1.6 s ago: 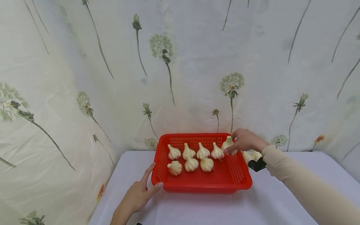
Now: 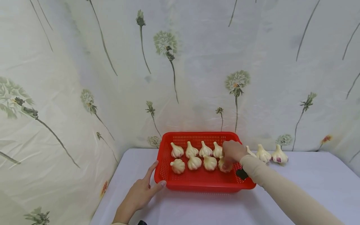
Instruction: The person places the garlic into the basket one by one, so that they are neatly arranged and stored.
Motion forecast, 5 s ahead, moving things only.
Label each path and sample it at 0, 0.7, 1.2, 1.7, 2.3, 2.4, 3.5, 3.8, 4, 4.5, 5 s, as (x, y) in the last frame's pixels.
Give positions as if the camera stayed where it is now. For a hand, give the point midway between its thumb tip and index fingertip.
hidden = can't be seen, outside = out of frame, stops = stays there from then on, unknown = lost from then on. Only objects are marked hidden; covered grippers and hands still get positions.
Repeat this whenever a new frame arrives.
right hand: (229, 162) (229, 160) (231, 159) (229, 160) (232, 152) (236, 146) (254, 157) (253, 155) (253, 155) (252, 155) (253, 148)

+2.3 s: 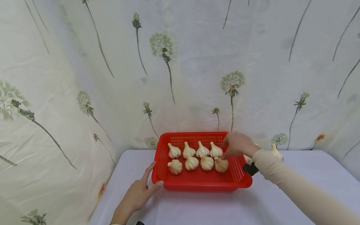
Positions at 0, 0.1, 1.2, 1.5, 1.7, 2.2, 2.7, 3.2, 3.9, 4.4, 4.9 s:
garlic bulb: (247, 154) (247, 154) (247, 154) (244, 152) (244, 152) (244, 153) (247, 146) (248, 138) (234, 137) (209, 149) (187, 165)
right hand: (228, 152) (232, 145) (250, 156) (249, 155) (249, 154) (248, 154) (249, 147) (251, 141) (238, 140) (216, 152) (199, 164)

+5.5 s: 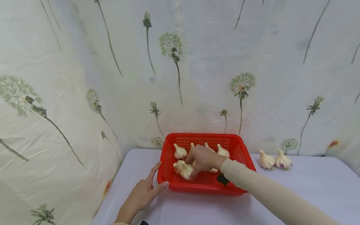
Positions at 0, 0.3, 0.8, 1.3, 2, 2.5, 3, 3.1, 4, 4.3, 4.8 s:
garlic bulb: (187, 172) (185, 175) (181, 177) stops
right hand: (194, 172) (192, 175) (188, 177) (184, 176) (183, 172) (181, 171) (182, 172) (183, 173) (207, 155) (232, 143) (265, 150)

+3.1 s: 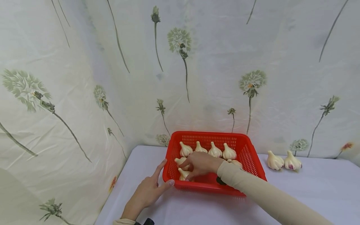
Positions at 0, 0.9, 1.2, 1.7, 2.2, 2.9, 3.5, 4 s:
right hand: (189, 172) (213, 155) (240, 143) (273, 151) (279, 162) (277, 163) (276, 163) (276, 160)

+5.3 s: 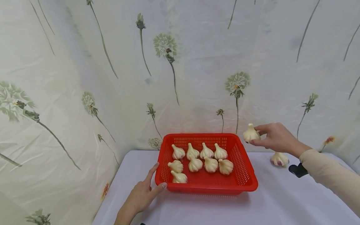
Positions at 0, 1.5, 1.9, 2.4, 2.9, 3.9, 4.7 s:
garlic bulb: (251, 134) (207, 156) (202, 165) (199, 173) (199, 177) stops
right hand: (254, 137) (212, 156) (207, 164) (204, 169) (204, 174) (204, 174) (210, 171)

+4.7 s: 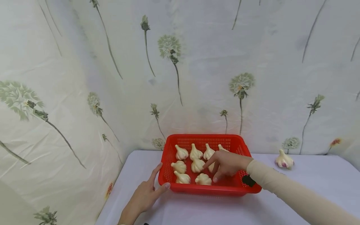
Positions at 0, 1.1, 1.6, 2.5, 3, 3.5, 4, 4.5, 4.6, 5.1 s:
garlic bulb with purple patch: (284, 161) (284, 161) (284, 161) (283, 160) (283, 160) (282, 159) (276, 145) (263, 142) (259, 143) (239, 155)
right hand: (213, 172) (274, 144) (291, 156) (287, 160) (286, 160) (285, 159) (281, 146) (268, 143) (265, 145) (246, 155)

